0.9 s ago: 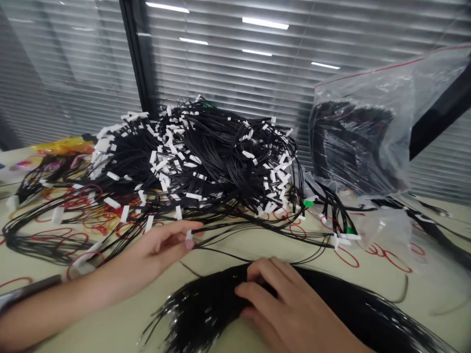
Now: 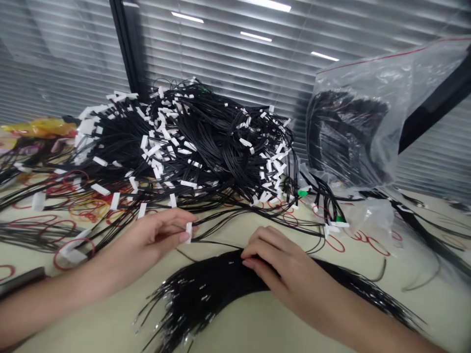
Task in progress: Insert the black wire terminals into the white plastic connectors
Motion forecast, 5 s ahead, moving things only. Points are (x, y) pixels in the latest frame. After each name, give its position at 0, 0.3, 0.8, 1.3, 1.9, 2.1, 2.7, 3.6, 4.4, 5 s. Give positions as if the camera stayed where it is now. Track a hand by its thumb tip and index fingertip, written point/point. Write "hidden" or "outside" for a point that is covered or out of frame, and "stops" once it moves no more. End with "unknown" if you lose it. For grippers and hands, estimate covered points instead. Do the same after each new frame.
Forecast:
white plastic connector with black wires: (189, 232) (189, 232) (189, 239) (189, 241) (188, 235) (188, 236) (188, 239) (198, 257) (191, 238) (195, 246)
few black wires with metal terminals: hidden hidden (231, 243) (228, 242) (233, 239) (232, 238) (229, 241) (213, 258) (230, 256) (223, 245)
left hand: (191, 231)/(195, 224) (189, 233)/(194, 224) (194, 239)/(198, 229) (191, 244)/(198, 233) (195, 239)/(198, 227) (194, 240)/(199, 226) (195, 239)/(198, 231) (204, 260)/(210, 262) (197, 243)/(199, 231) (197, 252)/(202, 243)
right hand: (248, 256)/(246, 270) (210, 296)/(212, 291) (231, 241)/(223, 250) (231, 239)/(231, 253) (234, 235)/(236, 254) (233, 236)/(235, 255) (230, 238)/(233, 258) (219, 254)/(216, 268) (242, 246)/(234, 258) (229, 243)/(232, 260)

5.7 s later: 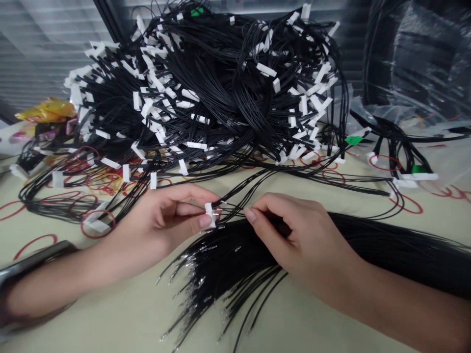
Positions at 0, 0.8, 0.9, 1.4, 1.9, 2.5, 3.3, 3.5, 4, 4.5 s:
white plastic connector with black wires: (210, 214) (209, 214) (209, 214) (210, 218) (210, 216) (211, 221) (211, 221) (211, 221) (212, 223) (215, 230)
few black wires with metal terminals: (244, 210) (242, 213) (242, 215) (244, 215) (242, 214) (239, 218) (239, 220) (239, 220) (239, 223) (233, 229)
left hand: (219, 223)/(222, 208) (214, 222)/(219, 206) (214, 225)/(218, 208) (214, 227)/(218, 212) (215, 228)/(220, 209) (216, 226)/(224, 213) (215, 227)/(224, 216) (215, 226)/(224, 213) (216, 229)/(225, 217) (220, 234)/(235, 231)
right hand: (251, 208)/(257, 229) (250, 214)/(257, 233) (250, 215)/(255, 232) (250, 212)/(255, 228) (251, 216)/(254, 232) (250, 217)/(255, 236) (251, 220)/(254, 238) (252, 220)/(253, 237) (254, 221)/(253, 239) (242, 227)/(242, 240)

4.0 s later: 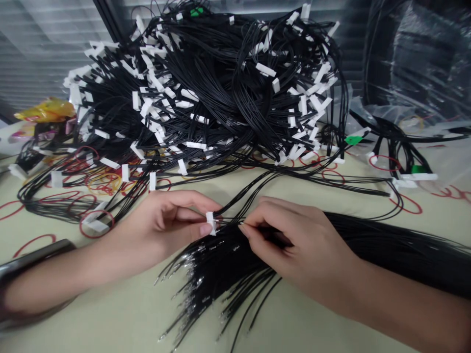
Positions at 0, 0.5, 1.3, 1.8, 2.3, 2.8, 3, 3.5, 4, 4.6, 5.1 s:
white plastic connector with black wires: (211, 223) (214, 230) (210, 213) (212, 221) (213, 225) (213, 229) (214, 229) (215, 232) (212, 215) (213, 228) (216, 238)
few black wires with metal terminals: (238, 223) (232, 229) (248, 201) (236, 222) (235, 226) (235, 230) (235, 233) (231, 232) (237, 212) (231, 227) (235, 234)
left hand: (215, 229)/(224, 217) (219, 235)/(233, 231) (216, 224)/(223, 205) (215, 233)/(223, 213) (217, 233)/(226, 217) (216, 235)/(225, 225) (214, 236)/(224, 228) (215, 241)/(233, 235) (217, 221)/(223, 205) (217, 230)/(227, 221) (217, 244)/(233, 237)
right hand: (253, 221)/(252, 239) (241, 228)/(241, 240) (271, 195)/(256, 209) (245, 221)/(246, 233) (247, 227)/(247, 240) (248, 229)/(245, 247) (248, 232)/(247, 252) (243, 233)/(245, 253) (242, 209)/(248, 223) (236, 224)/(238, 226) (235, 242)/(221, 246)

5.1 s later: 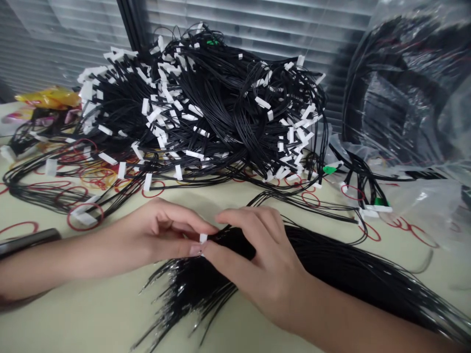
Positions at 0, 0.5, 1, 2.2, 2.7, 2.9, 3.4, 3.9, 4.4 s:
white plastic connector with black wires: (202, 241) (201, 224) (202, 230) (202, 219) (202, 229) (203, 231) (203, 231) (202, 232) (200, 234)
few black wires with metal terminals: (219, 238) (217, 229) (215, 233) (222, 225) hidden hidden hidden hidden hidden
left hand: (202, 247)/(217, 242) (206, 234)/(215, 218) (205, 238)/(217, 221) (203, 224)/(214, 212) (204, 233)/(216, 222) (205, 234)/(217, 222) (204, 232)/(215, 222) (202, 234)/(214, 221) (200, 238)/(211, 224)
right hand: (219, 245)/(205, 248) (235, 229)/(219, 236) (227, 243)/(213, 246) (227, 246)/(224, 258) (232, 235)/(212, 220) (230, 234)/(211, 219) (230, 247)/(215, 239) (226, 249)/(212, 251) (229, 251)/(211, 254)

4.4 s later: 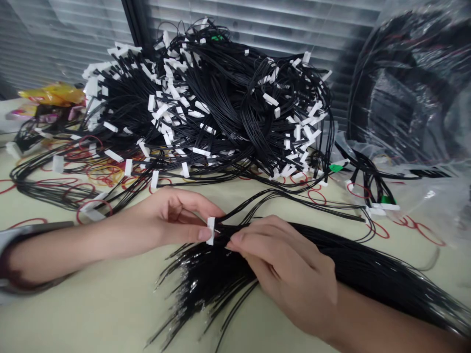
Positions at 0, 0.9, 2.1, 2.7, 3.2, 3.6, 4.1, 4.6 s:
white plastic connector with black wires: (210, 230) (212, 238) (210, 216) stops
few black wires with metal terminals: hidden hidden hidden (237, 227) (232, 225) (220, 252) (226, 237) (236, 217)
left hand: (210, 234)/(221, 220) (213, 243)/(224, 233) (209, 218)/(222, 213) (208, 219)/(219, 215) (210, 214)/(220, 209) (212, 216)/(221, 210) (211, 217)/(220, 209) (210, 218)/(221, 206)
right hand: (242, 247)/(224, 250) (236, 245)/(223, 251) (247, 286)/(239, 293) (242, 229)/(236, 241) (233, 225)/(230, 235) (228, 242)/(222, 259) (235, 238)/(231, 258) (242, 218)/(241, 233)

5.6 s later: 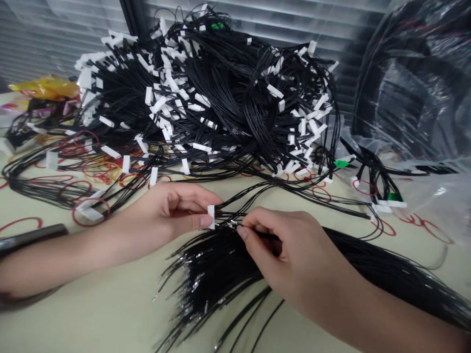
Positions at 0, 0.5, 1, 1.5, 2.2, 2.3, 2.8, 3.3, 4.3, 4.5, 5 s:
white plastic connector with black wires: (211, 217) (214, 225) (213, 227) (213, 225) (215, 228) (214, 228) (215, 229) (216, 230) (219, 232) (216, 221) (214, 226)
few black wires with metal terminals: (238, 226) (231, 231) (229, 232) (228, 233) (226, 233) (226, 232) (229, 232) (228, 233) (233, 235) (233, 224) (231, 233)
left hand: (216, 219)/(222, 209) (218, 232)/(231, 218) (221, 234)/(231, 215) (220, 235)/(230, 216) (219, 236)/(231, 218) (221, 238)/(230, 219) (221, 237)/(231, 218) (221, 233)/(235, 221) (222, 245)/(236, 221) (222, 234)/(230, 221) (221, 236)/(229, 234)
right hand: (246, 228)/(250, 248) (238, 233)/(241, 250) (233, 236)/(234, 253) (235, 236)/(233, 254) (232, 235)/(233, 252) (232, 236)/(233, 254) (228, 238)/(235, 254) (225, 238)/(228, 252) (224, 245)/(236, 254) (232, 225)/(228, 241) (236, 234)/(237, 230)

